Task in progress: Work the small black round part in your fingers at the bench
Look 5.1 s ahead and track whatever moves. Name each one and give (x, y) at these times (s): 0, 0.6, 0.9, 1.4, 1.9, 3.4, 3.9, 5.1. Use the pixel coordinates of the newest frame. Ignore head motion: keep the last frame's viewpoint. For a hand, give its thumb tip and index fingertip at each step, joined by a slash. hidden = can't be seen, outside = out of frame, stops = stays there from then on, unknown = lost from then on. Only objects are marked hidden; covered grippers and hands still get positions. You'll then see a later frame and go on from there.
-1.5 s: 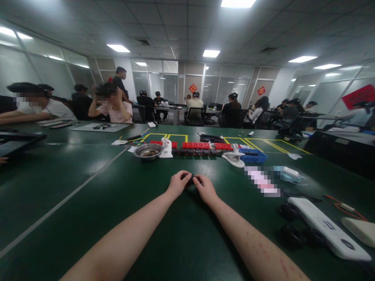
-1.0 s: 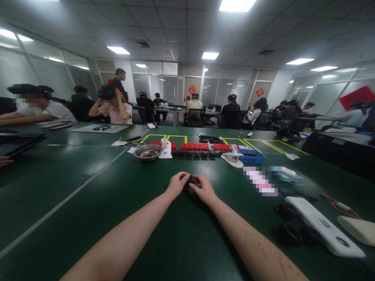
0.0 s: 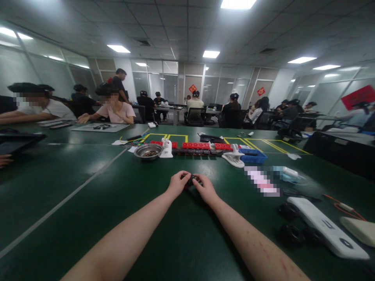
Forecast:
right hand: (194, 180)/(193, 177) (192, 183)/(193, 179) (196, 177)/(196, 183) (192, 185)/(194, 180) (195, 178)/(195, 186) (196, 177)/(195, 181) stops

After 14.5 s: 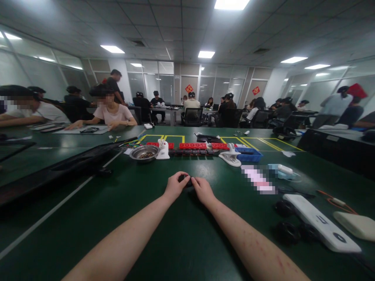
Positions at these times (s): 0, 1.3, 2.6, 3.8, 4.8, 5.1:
small black round plastic part: (189, 182) (189, 183) (189, 181) (189, 180) (150, 196) (112, 189)
left hand: (189, 177)/(188, 176) (188, 177)/(188, 177) (187, 174)/(187, 177) (184, 172)/(188, 176) (259, 257)/(261, 242) (240, 240)/(242, 233)
right hand: (192, 178)/(192, 186) (191, 180)/(190, 180) (190, 183)/(190, 177) (189, 183)/(190, 173) (148, 204)/(145, 192) (109, 197)/(111, 180)

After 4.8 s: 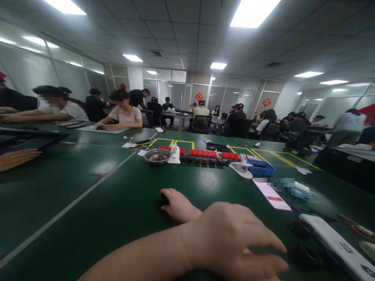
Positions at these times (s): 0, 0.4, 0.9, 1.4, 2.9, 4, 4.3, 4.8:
small black round plastic part: (164, 199) (129, 184) (155, 175) (127, 188) (126, 185) (129, 184) (129, 183) (132, 182)
left hand: (293, 270)/(291, 257) (264, 254)/(264, 247) (152, 158)/(148, 152) (128, 178)/(129, 188) (122, 175)/(127, 179) (128, 175)/(124, 188) (128, 175)/(132, 180) (132, 177)/(132, 187)
right hand: (162, 207)/(159, 194) (127, 195)/(129, 179) (147, 179)/(152, 172) (129, 191)/(133, 181) (125, 188)/(135, 186) (126, 190)/(131, 181) (134, 178)/(134, 183) (129, 184)/(137, 181)

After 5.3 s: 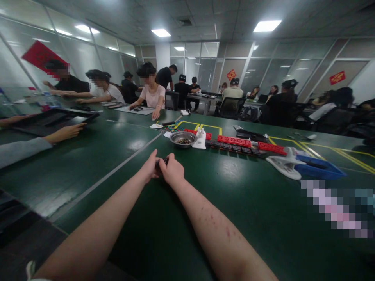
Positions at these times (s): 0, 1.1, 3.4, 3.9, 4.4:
small black round plastic part: (162, 163) (162, 162) (153, 155) stops
left hand: (160, 152)/(164, 164) (159, 158)/(162, 162) (253, 210)/(256, 206) unknown

